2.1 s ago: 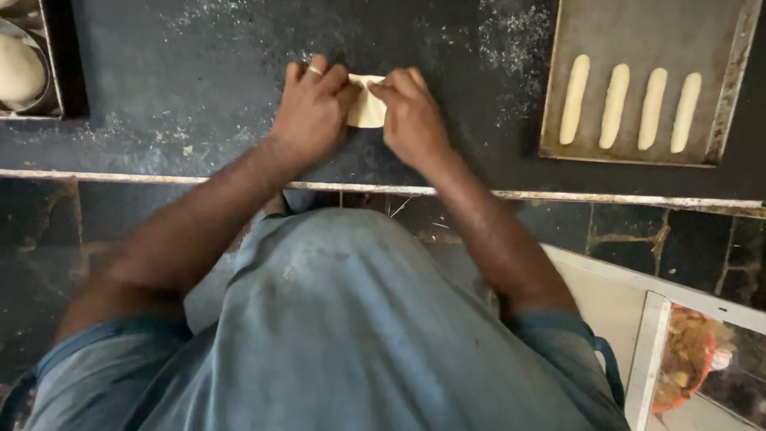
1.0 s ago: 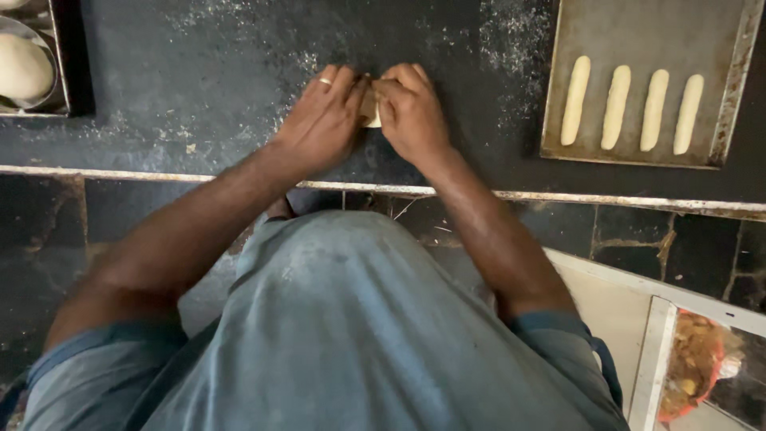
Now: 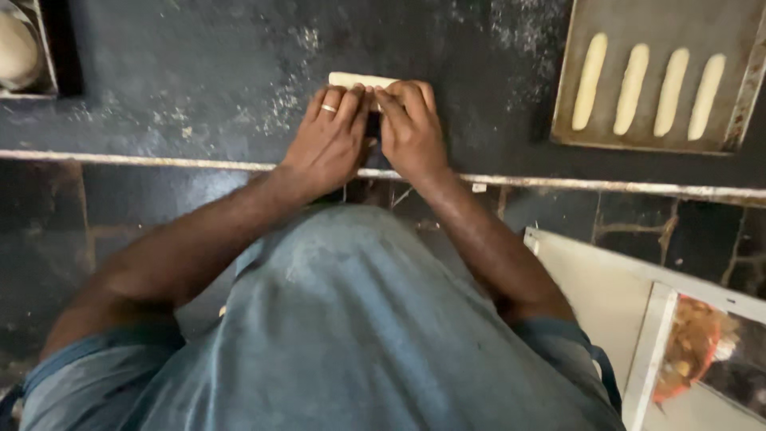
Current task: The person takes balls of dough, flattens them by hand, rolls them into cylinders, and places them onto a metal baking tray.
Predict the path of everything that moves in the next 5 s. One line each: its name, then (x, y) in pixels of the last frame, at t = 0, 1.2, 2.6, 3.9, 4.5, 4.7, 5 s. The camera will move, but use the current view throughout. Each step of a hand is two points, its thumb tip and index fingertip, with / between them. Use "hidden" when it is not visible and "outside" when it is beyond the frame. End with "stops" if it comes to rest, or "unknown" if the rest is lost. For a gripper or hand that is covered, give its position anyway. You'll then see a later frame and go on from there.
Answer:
pale dough piece: (372, 85) (367, 95) (371, 94) (380, 28) (376, 10) (375, 83) (372, 26)
left hand: (372, 142)/(367, 93) (370, 151)/(366, 98) (366, 151)/(367, 107) (394, 36)/outside (402, 28)/outside (386, 141)/(368, 59) (400, 51)/outside
right hand: (387, 112)/(378, 90) (382, 127)/(376, 102) (381, 142)/(376, 105) (385, 23)/outside outside (367, 100)/(382, 49) (378, 10)/outside

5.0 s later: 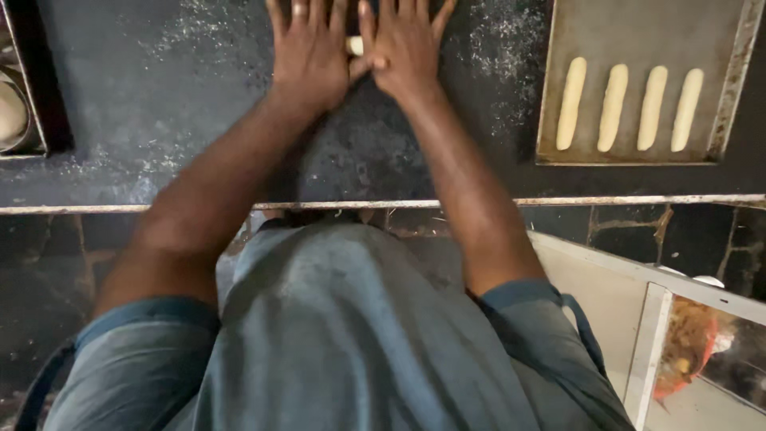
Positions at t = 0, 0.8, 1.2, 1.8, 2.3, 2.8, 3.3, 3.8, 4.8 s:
pale dough piece: (357, 46) (358, 81) (361, 96) (374, 102) (373, 105) (368, 52) (365, 34) (364, 17) (370, 105)
left hand: (385, 71)/outside (374, 141)/(352, 65) (370, 173)/(354, 92) (355, 183)/(348, 108) (340, 147)/(310, 75) (388, 81)/(364, 8) (393, 58)/outside (395, 39)/outside (370, 180)/(358, 101)
right hand: (361, 30)/outside (351, 115)/(367, 61) (352, 142)/(368, 89) (394, 147)/(409, 101) (435, 129)/(453, 89) (363, 69)/(377, 17) (368, 37)/outside (371, 11)/outside (357, 140)/(372, 91)

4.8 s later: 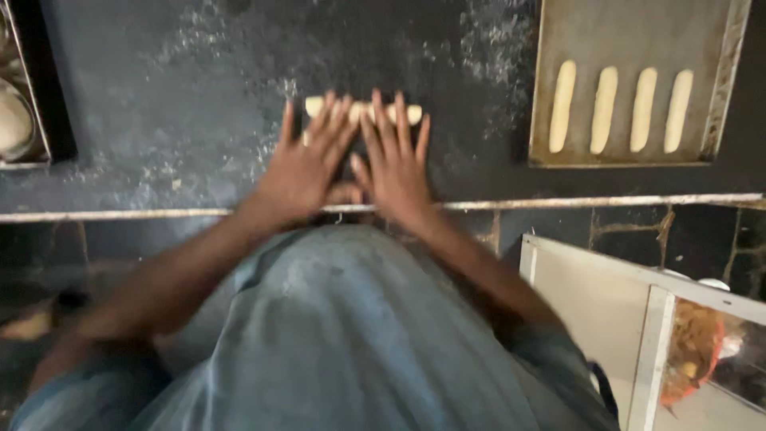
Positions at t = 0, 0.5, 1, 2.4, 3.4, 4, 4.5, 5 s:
pale dough piece: (363, 111) (365, 91) (365, 117) (361, 86) (362, 127) (368, 121) stops
left hand: (364, 184)/(351, 108) (369, 154)/(356, 72) (341, 155)/(337, 93) (388, 116)/(356, 38) (344, 195)/(328, 129) (379, 180)/(361, 105) (375, 171)/(358, 98) (320, 126)/(327, 85)
right hand: (352, 146)/(365, 98) (360, 111)/(371, 66) (407, 129)/(410, 93) (356, 95)/(370, 46) (401, 165)/(413, 119) (360, 150)/(376, 103) (368, 147)/(382, 103) (404, 136)/(412, 101)

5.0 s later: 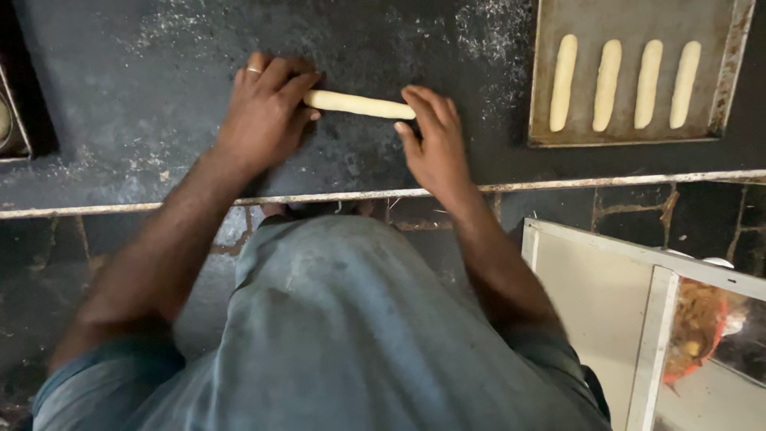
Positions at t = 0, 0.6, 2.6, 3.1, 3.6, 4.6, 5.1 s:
pale dough piece: (359, 105) (354, 116) outside outside outside outside outside
left hand: (315, 118)/(319, 76) (313, 125)/(318, 97) unknown
right hand: (400, 125)/(406, 89) (385, 139)/(389, 107) outside outside outside outside outside

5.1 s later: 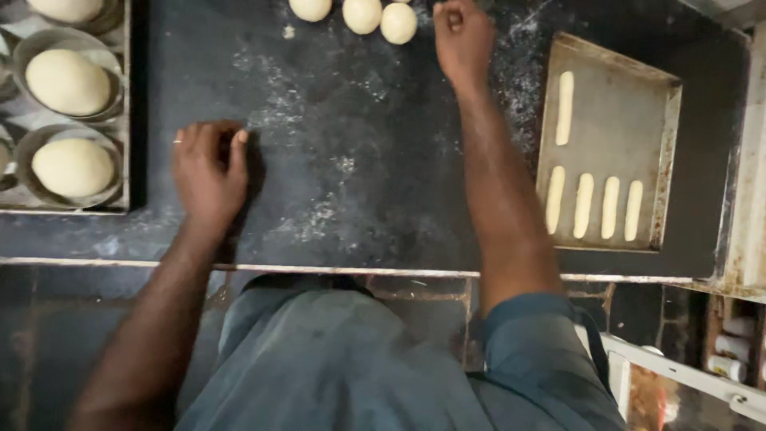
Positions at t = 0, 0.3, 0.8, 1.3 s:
round dough ball: (399, 23) (403, 25) (435, 85) (400, 187)
left hand: (242, 138)/(234, 137) (237, 128)/(229, 128) (251, 135)/(251, 131) (280, 149)/(275, 147)
right hand: (438, 14)/(444, 14) (404, 6)/(409, 20) (445, 95)/(456, 76) (374, 218)/(397, 182)

